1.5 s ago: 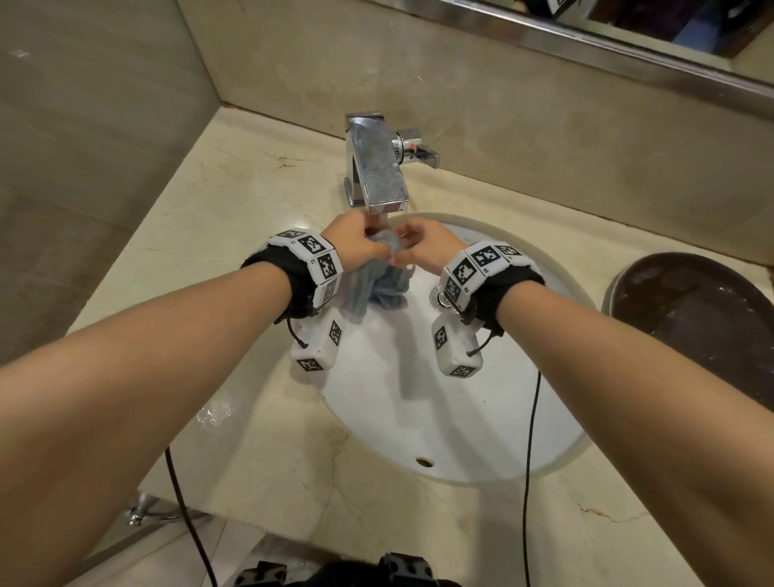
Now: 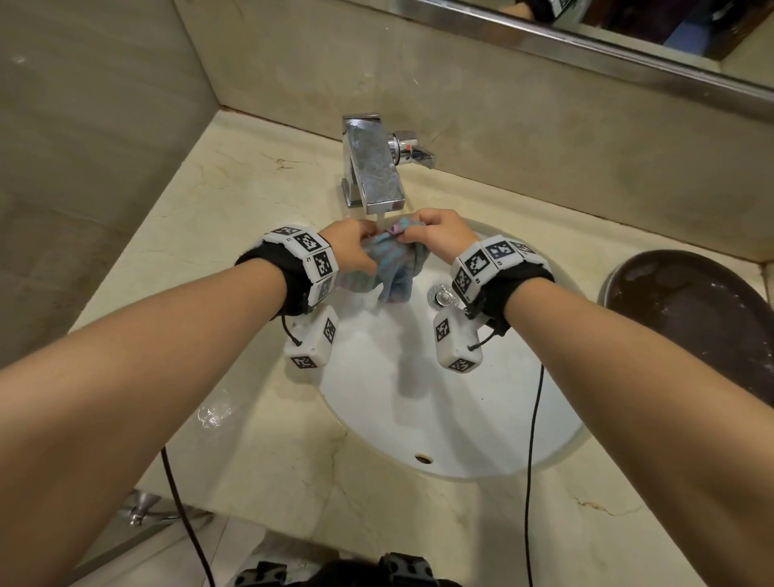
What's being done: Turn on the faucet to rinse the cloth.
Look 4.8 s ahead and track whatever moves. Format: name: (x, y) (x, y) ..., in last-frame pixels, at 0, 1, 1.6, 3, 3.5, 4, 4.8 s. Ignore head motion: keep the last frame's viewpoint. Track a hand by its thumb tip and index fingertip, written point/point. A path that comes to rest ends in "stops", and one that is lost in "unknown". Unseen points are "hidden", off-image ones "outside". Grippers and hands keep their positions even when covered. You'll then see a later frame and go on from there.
blue and pink striped cloth: (391, 260) (384, 270) (388, 267) (379, 262) (373, 275) (386, 270) (386, 269)
left hand: (377, 269)/(378, 246) (392, 249)/(389, 229) (368, 251)/(364, 245) (353, 235)/(359, 232) (389, 238)/(390, 234) (372, 269)/(367, 256) (386, 235)/(376, 224)
right hand: (398, 237)/(399, 234) (384, 257)/(382, 241) (408, 244)/(397, 234) (405, 238)/(402, 235) (387, 254)/(384, 228) (390, 249)/(399, 246) (390, 251)/(397, 249)

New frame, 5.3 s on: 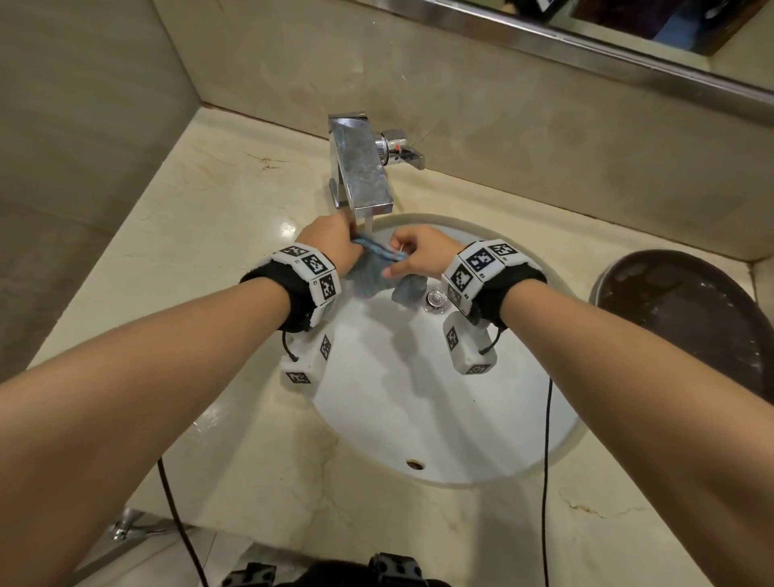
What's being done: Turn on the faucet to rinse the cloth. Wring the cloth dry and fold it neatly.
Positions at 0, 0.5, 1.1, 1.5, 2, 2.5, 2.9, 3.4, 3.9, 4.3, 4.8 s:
blue and pink striped cloth: (382, 271) (377, 275) (374, 288) (349, 283) (365, 276) (361, 279) (350, 278) (353, 286) (374, 284) (383, 271) (391, 284)
left hand: (356, 238)/(353, 233) (372, 247)/(367, 236) (359, 257)/(372, 244) (369, 267)/(367, 259) (336, 228)/(345, 238) (333, 230)/(341, 241) (354, 234)/(346, 239) (372, 244)/(351, 255) (367, 221)/(368, 244) (354, 250)/(337, 247) (328, 186)/(326, 223)
right hand: (383, 276)/(394, 262) (401, 271)/(384, 274) (388, 258)/(379, 261) (381, 227)/(376, 232) (358, 237)/(366, 248) (387, 275)/(395, 275) (394, 211)/(407, 194) (414, 201)/(406, 170) (396, 264)/(395, 265) (380, 221)/(395, 228) (433, 262)/(452, 254)

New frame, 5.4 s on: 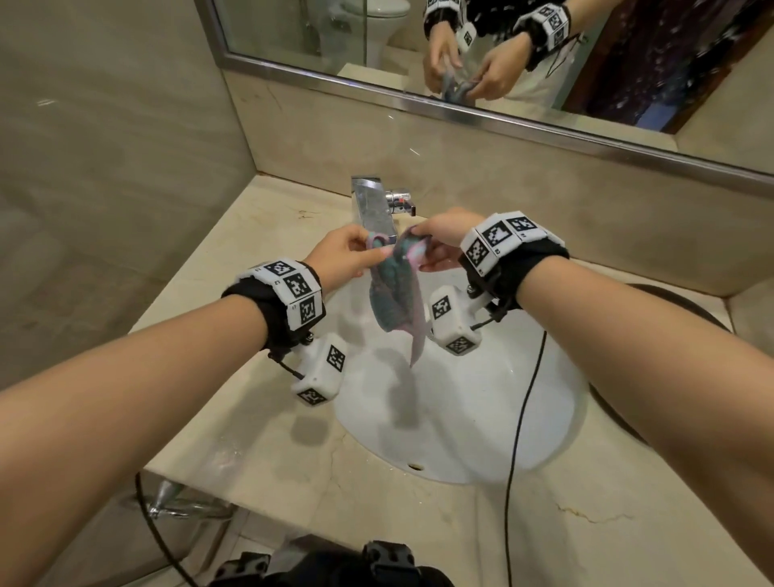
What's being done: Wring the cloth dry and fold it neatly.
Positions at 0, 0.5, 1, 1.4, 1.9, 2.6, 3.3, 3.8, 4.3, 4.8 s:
blue and pink striped cloth: (398, 290) (387, 273) (394, 282) (384, 287) (419, 303) (416, 274) (424, 290) (424, 266) (435, 282) (427, 259)
left hand: (390, 248)/(380, 250) (403, 260)/(391, 237) (394, 240)/(393, 233) (346, 254)/(344, 246) (363, 311)/(354, 297) (426, 286)/(430, 276) (412, 305)/(410, 285) (421, 263)/(420, 267) (430, 296)/(426, 271) (427, 263)/(420, 268)
right hand: (413, 235)/(413, 243) (408, 218)/(395, 247) (398, 311)/(398, 274) (396, 286)/(390, 285) (418, 297)/(413, 280) (442, 259)/(433, 231) (434, 310)/(443, 309) (441, 301)/(428, 242) (433, 299)/(444, 300) (435, 292)/(428, 230)

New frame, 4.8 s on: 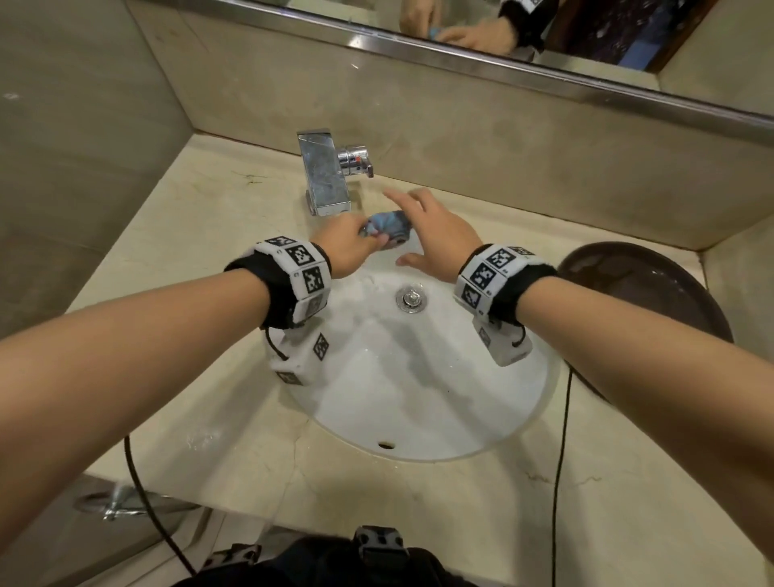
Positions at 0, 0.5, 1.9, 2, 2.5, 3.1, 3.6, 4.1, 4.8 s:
blue and pink striped cloth: (387, 228) (389, 250) (384, 254) (388, 251) (390, 247) (380, 242) (391, 237) (385, 247) (373, 263)
left hand: (387, 232)/(381, 237) (388, 262)/(384, 233) (382, 257)/(374, 229) (388, 259)/(376, 235) (404, 229)/(386, 266) (363, 238)/(346, 249) (380, 244)/(382, 223) (382, 279)/(375, 275) (356, 260)/(348, 257)
right hand: (399, 263)/(387, 194) (392, 270)/(411, 270) (389, 277)/(400, 271) (390, 275)/(396, 268) (391, 251)/(386, 227) (385, 260)/(396, 267) (390, 249)/(398, 242) (397, 244)/(391, 229) (380, 274)/(397, 286)

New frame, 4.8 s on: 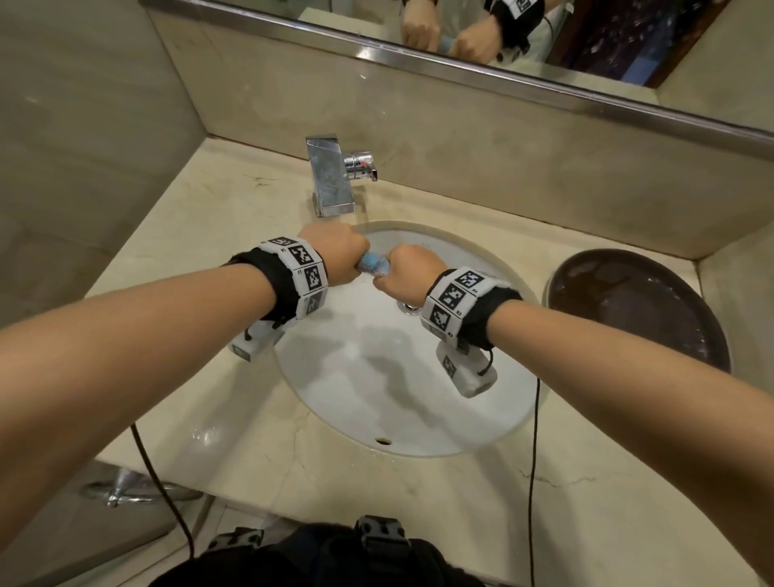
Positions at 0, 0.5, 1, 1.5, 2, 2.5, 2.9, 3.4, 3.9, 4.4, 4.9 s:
blue and pink striped cloth: (375, 263) (341, 259) (253, 274) (162, 273) (112, 279) (62, 214) (99, 237) (123, 235) (146, 275) (141, 278) (68, 284)
left hand: (359, 259)/(351, 257) (320, 278)/(326, 246) (211, 252)/(206, 287) (133, 268)/(137, 244) (97, 247)/(52, 241) outside (33, 161)/outside (15, 213)/(7, 195) (94, 276)/(44, 251) (67, 273)/(6, 277) outside
right hand: (382, 274)/(398, 285) (347, 276)/(364, 258) (254, 252)/(259, 259) (157, 221)/(137, 226) (101, 230)/(79, 194) (75, 198)/(127, 186) (118, 135)/(148, 146) (137, 189)/(180, 206) (165, 210)/(187, 212) (192, 223)/(198, 215) (170, 236)/(164, 220)

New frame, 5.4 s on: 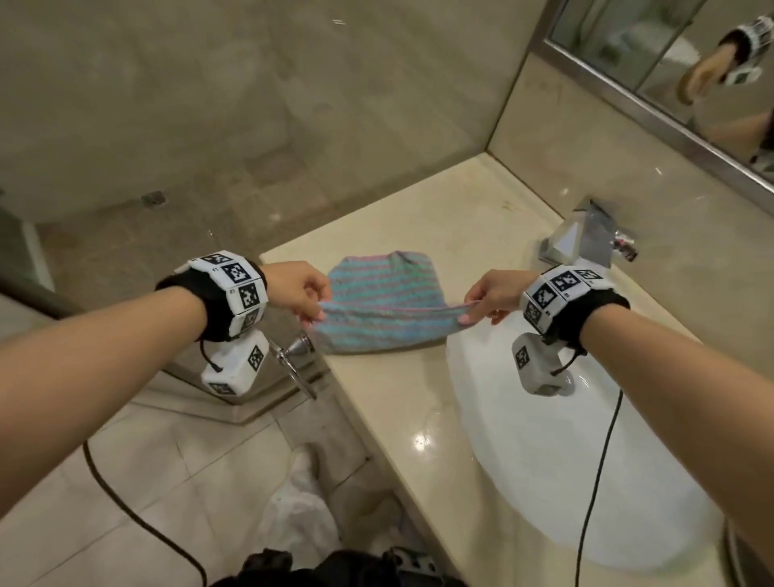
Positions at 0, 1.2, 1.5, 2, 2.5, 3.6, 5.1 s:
blue and pink striped cloth: (385, 305) (384, 288) (393, 283) (393, 277) (391, 275) (359, 275) (350, 278)
left hand: (323, 319)/(322, 310) (363, 273)/(357, 260) (337, 272)/(312, 262) (353, 269)/(352, 255) (364, 298)/(369, 264) (337, 268)/(326, 258) (340, 296)/(329, 260)
right hand: (457, 322)/(468, 322) (429, 255)/(434, 245) (443, 253)/(450, 246) (437, 250)/(466, 241) (457, 289)/(461, 297) (379, 238)/(375, 241) (362, 292)/(370, 255)

